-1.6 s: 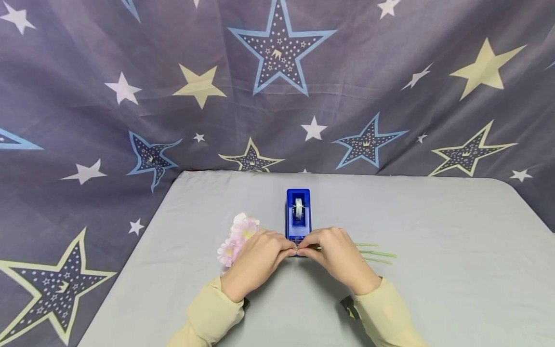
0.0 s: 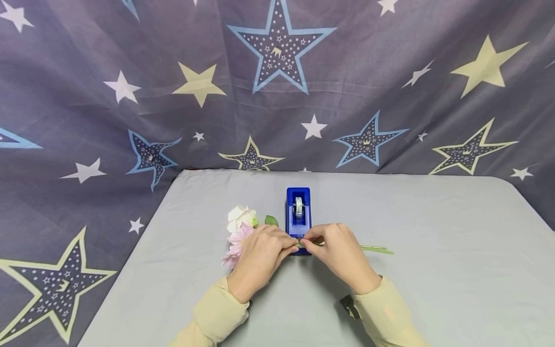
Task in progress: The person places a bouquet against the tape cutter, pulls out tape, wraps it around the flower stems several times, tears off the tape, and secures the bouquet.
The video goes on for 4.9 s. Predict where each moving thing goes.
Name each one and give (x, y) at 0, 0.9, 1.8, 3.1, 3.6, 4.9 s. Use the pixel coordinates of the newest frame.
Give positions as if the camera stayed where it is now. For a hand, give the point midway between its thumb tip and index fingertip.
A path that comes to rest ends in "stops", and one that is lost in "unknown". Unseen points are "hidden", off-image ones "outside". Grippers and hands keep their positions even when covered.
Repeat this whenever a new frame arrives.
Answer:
right hand: (295, 241) (293, 248) (291, 247) (290, 247) (291, 247) (294, 254)

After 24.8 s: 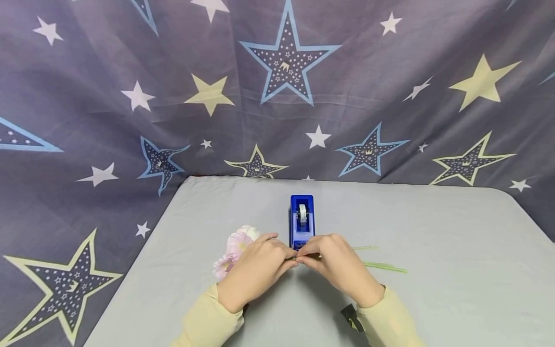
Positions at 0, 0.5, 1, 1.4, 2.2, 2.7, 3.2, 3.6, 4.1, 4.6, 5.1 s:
pink and white flower bouquet: (238, 251) (238, 250) (240, 249) (242, 248) (240, 248) (240, 244) (239, 245) (240, 246) (241, 243) (243, 237) (247, 227)
left hand: (292, 260) (292, 264) (293, 263) (296, 264) (293, 262) (289, 260) (291, 259) (295, 258) (292, 261) (290, 257) (294, 245)

